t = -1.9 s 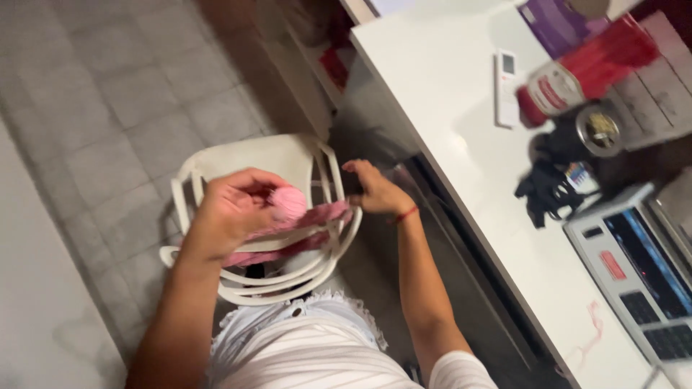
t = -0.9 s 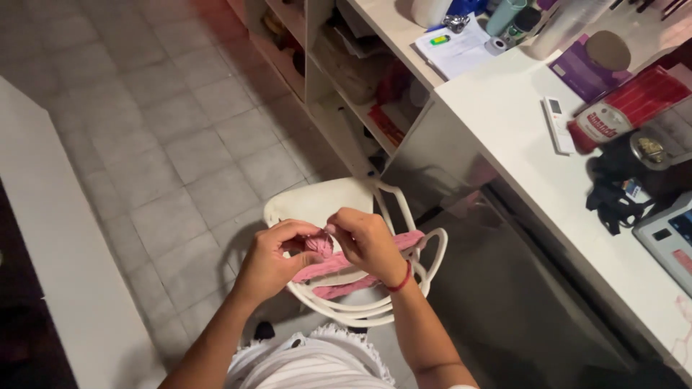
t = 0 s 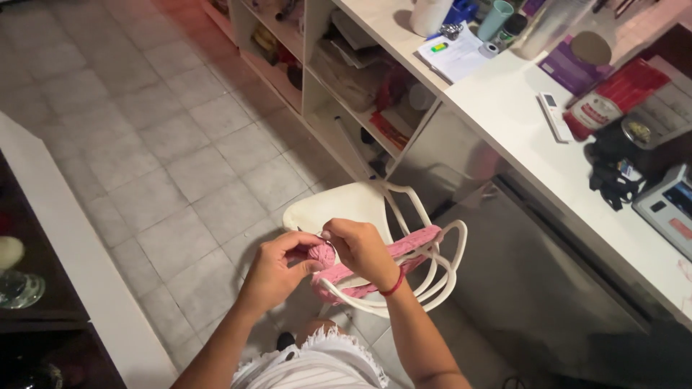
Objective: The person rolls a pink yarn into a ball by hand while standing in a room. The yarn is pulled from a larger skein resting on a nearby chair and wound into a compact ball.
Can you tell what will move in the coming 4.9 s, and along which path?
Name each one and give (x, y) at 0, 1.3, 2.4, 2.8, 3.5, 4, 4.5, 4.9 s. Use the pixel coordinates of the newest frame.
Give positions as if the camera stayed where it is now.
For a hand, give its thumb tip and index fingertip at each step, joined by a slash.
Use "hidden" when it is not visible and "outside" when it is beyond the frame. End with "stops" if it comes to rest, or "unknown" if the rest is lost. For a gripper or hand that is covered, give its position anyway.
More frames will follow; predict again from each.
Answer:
pink yarn ball: (322, 255) (344, 180) (309, 234) (305, 260) (354, 307) (382, 308) (393, 334) (401, 300)
left hand: (325, 263)/(321, 242) (346, 186)/(343, 169) (302, 236)/(325, 227) (287, 267)/(315, 265) (342, 318)/(367, 306) (376, 317)/(392, 302) (386, 339)/(404, 327) (397, 303)/(413, 297)
right hand: (328, 235)/(328, 243) (343, 199)/(343, 199) (322, 239)/(313, 244) (317, 260)/(305, 270) (381, 307)/(375, 313) (350, 335)/(347, 344) (397, 327)/(393, 332) (407, 304)/(403, 312)

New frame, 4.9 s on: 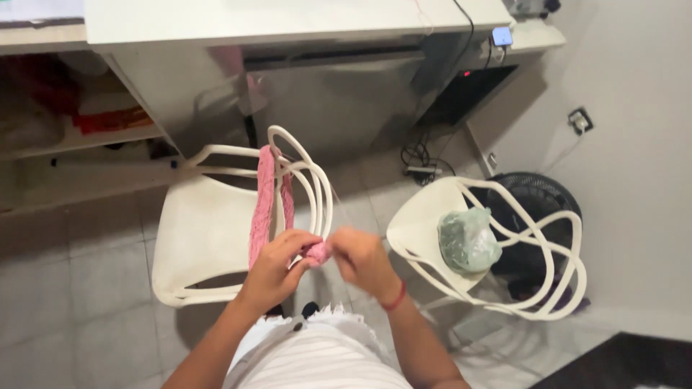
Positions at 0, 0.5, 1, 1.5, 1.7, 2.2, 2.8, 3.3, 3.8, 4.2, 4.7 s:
pink yarn ball: (318, 253) (301, 226) (304, 169) (332, 145) (321, 136) (298, 148) (260, 118) (290, 133) (270, 113) (265, 133) (242, 166)
left hand: (318, 258)/(321, 239) (303, 235)/(305, 216) (309, 177)/(300, 159) (340, 150)/(328, 135) (329, 140)/(314, 128) (308, 150)/(297, 139) (267, 117)/(244, 108) (294, 140)/(284, 126) (275, 113)/(256, 105) (273, 138)/(250, 128) (249, 169)/(223, 165)
right hand: (323, 247)/(328, 254) (306, 245)/(310, 245) (308, 204)/(316, 207) (324, 145)/(331, 155) (330, 153)/(340, 156) (305, 134)/(309, 134) (290, 142)/(301, 147) (277, 114)/(284, 120) (259, 94)/(268, 101) (239, 113)/(240, 112) (272, 196)/(248, 188)

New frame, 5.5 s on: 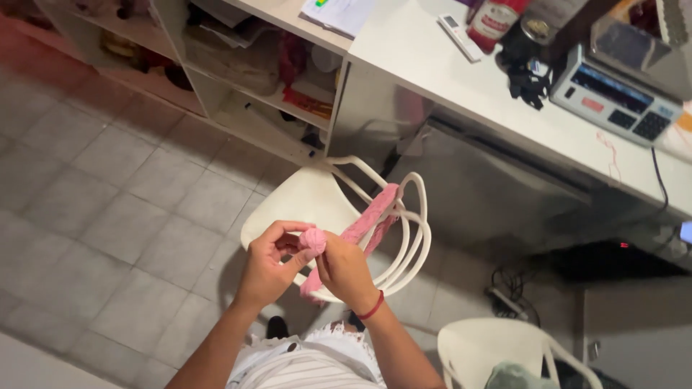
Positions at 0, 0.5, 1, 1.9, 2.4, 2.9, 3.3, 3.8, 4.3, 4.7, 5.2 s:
pink yarn ball: (314, 240) (286, 244) (293, 258) (288, 257) (281, 250) (260, 239) (267, 250) (287, 329) outside outside outside
left hand: (317, 250)/(310, 228) (290, 260)/(285, 236) (295, 268)/(294, 243) (289, 264)/(292, 244) (283, 259)/(282, 237) (263, 248)/(257, 227) (265, 258)/(266, 238) (281, 334)/(292, 319) (321, 345)/(335, 337) outside outside
right hand: (316, 247)/(312, 249) (306, 291)/(287, 276) (302, 246)/(301, 244) (301, 235)/(300, 239) (290, 237)/(293, 245) (279, 267)/(277, 270) (268, 270)/(262, 274) (295, 298)/(298, 311) (293, 361)/(297, 372) outside (356, 382)/outside

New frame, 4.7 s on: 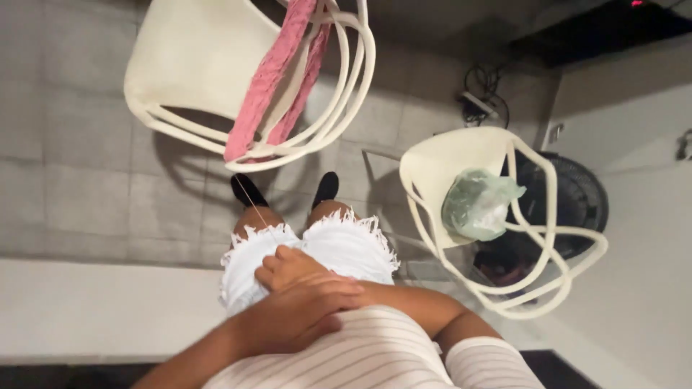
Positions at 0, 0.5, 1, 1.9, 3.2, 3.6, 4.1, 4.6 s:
pink yarn ball: (315, 298) (352, 304) (316, 242) (402, 210) (398, 166) (398, 166) (446, 214) (429, 180)
left hand: (341, 323)/(360, 299) (348, 319)/(367, 298) (320, 255)/(323, 226) (410, 222)/(413, 187) (403, 169)/(400, 154) (416, 175)/(403, 152) (458, 231)/(451, 189) (442, 194)/(423, 159)
right hand: (268, 283)/(271, 276) (295, 250)/(309, 257) (393, 245)/(399, 253) (396, 232)/(383, 207) (501, 214)/(484, 213) (491, 220)/(478, 221) (487, 165)/(473, 173) (416, 196)/(420, 208)

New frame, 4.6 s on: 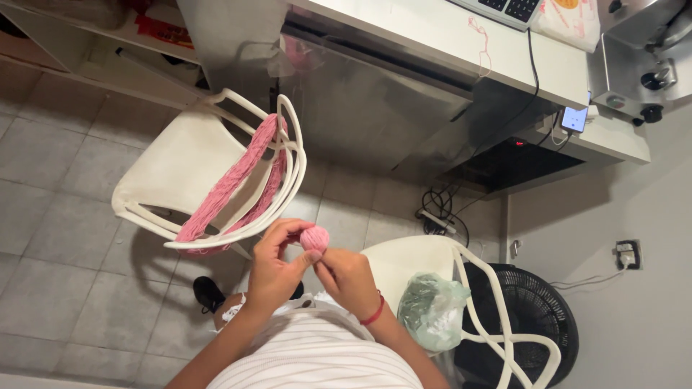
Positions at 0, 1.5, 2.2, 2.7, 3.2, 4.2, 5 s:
pink yarn ball: (315, 240) (308, 234) (298, 208) (316, 240) (308, 161) (302, 59) (304, 51)
left hand: (325, 251)/(311, 224) (313, 244)/(308, 226) (307, 217)/(291, 200) (313, 249)/(320, 233) (308, 171)/(311, 157) (310, 69)/(298, 56) (310, 60)/(299, 42)
right hand: (315, 260)/(320, 273) (323, 262)/(331, 274) (320, 260)/(338, 276) (334, 188)/(335, 193) (331, 152)/(331, 161) (329, 80)/(336, 91) (288, 20)/(296, 29)

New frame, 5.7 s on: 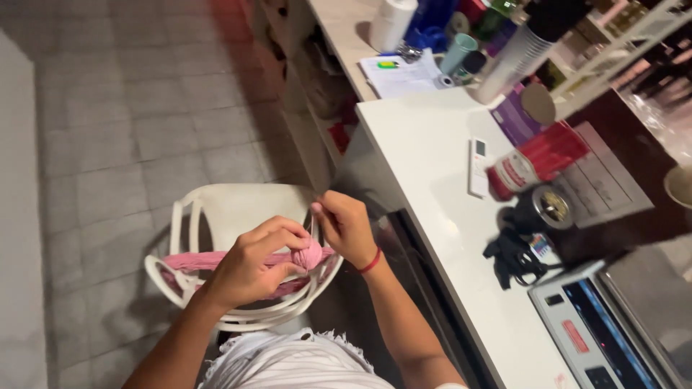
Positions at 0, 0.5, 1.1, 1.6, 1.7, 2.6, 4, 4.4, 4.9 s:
pink yarn ball: (307, 254) (190, 215) outside outside outside (47, 364) (291, 363) (297, 344) (301, 345)
left hand: (308, 267)/(303, 250) (193, 227)/(174, 213) outside outside outside outside/(30, 359) (286, 379)/(300, 321) (299, 364)/(302, 331) (301, 373)/(312, 333)
right hand: (313, 205)/(321, 218) (222, 259)/(231, 267) (12, 279)/(20, 293) outside outside (91, 326)/(108, 337) (303, 366)/(300, 386) (288, 368)/(289, 379) (328, 347)/(324, 351)

